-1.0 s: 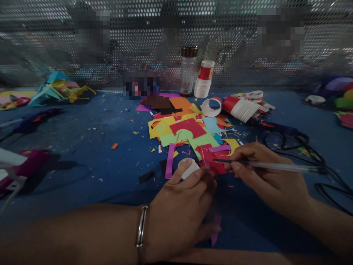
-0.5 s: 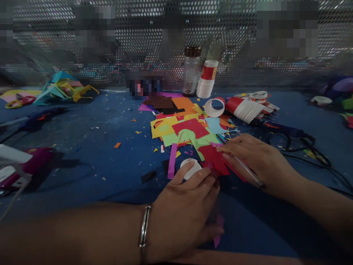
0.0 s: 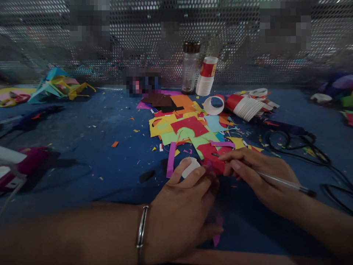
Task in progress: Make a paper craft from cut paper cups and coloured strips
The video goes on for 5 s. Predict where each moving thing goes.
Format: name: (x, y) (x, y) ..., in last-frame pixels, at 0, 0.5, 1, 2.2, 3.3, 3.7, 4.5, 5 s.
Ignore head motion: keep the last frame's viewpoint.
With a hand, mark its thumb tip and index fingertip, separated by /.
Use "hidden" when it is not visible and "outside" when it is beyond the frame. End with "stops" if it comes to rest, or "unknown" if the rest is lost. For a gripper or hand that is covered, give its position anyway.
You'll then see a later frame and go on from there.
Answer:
clear ballpoint pen: (268, 177) (259, 175) (256, 173) (253, 175) stops
right hand: (230, 161)/(219, 164) (230, 164)/(226, 170) stops

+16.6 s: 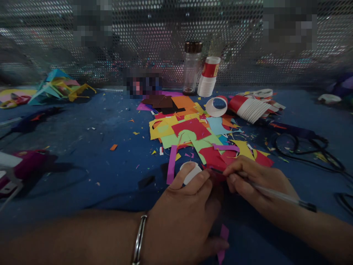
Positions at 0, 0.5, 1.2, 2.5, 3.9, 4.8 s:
clear ballpoint pen: (263, 189) (267, 187) (263, 188) (261, 189) (260, 154) (264, 167)
left hand: (231, 246)/(221, 190) (232, 247)/(219, 191) (232, 249)/(222, 190) (231, 247)/(221, 190) (222, 210)/(220, 184) (222, 187)/(210, 165)
right hand: (231, 172)/(226, 180) (235, 171)/(229, 178) (229, 173)/(225, 181) (228, 172)/(224, 180) (253, 146)/(239, 142) (272, 135)/(264, 133)

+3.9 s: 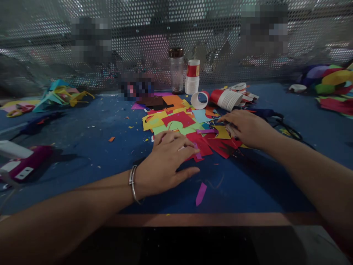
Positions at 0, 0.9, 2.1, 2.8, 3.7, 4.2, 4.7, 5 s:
clear ballpoint pen: (232, 130) (233, 138) stops
small black paper piece: (155, 154) (155, 154) (155, 154) (155, 151) (169, 123) (176, 123) (176, 123) (177, 120)
blue hot glue gun: (264, 113) (264, 113) (264, 113) (264, 113) (264, 113) (273, 104) (286, 93) (296, 84)
left hand: (199, 171)/(199, 155) (202, 158)/(193, 144) (169, 140)/(169, 139) (156, 157)/(154, 149) (171, 119)/(169, 118) (177, 127)/(174, 116) (178, 126)/(176, 117) (178, 128)/(178, 117)
right hand: (228, 126)/(218, 126) (239, 114)/(233, 114) (238, 110)/(237, 112) (239, 111)/(240, 113) (275, 100)/(280, 103) unknown

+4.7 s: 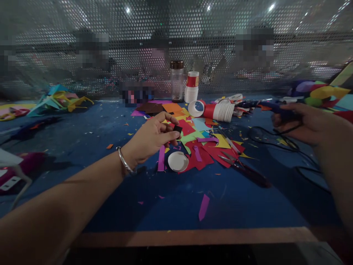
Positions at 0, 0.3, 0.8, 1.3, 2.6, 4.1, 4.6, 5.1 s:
small black paper piece: (177, 132) (178, 129) (176, 124) (181, 129) (184, 133) (180, 128) (178, 126) (180, 129)
blue hot glue gun: (280, 105) (290, 98) (252, 106) (233, 114) (231, 122) (255, 105) (274, 108) (255, 120)
left hand: (180, 135)/(178, 126) (180, 136)/(180, 125) (179, 133)/(177, 118) (182, 136)/(181, 123) (186, 142)/(187, 127) (185, 135)/(182, 122) (182, 133)/(179, 119) (184, 137)/(182, 123)

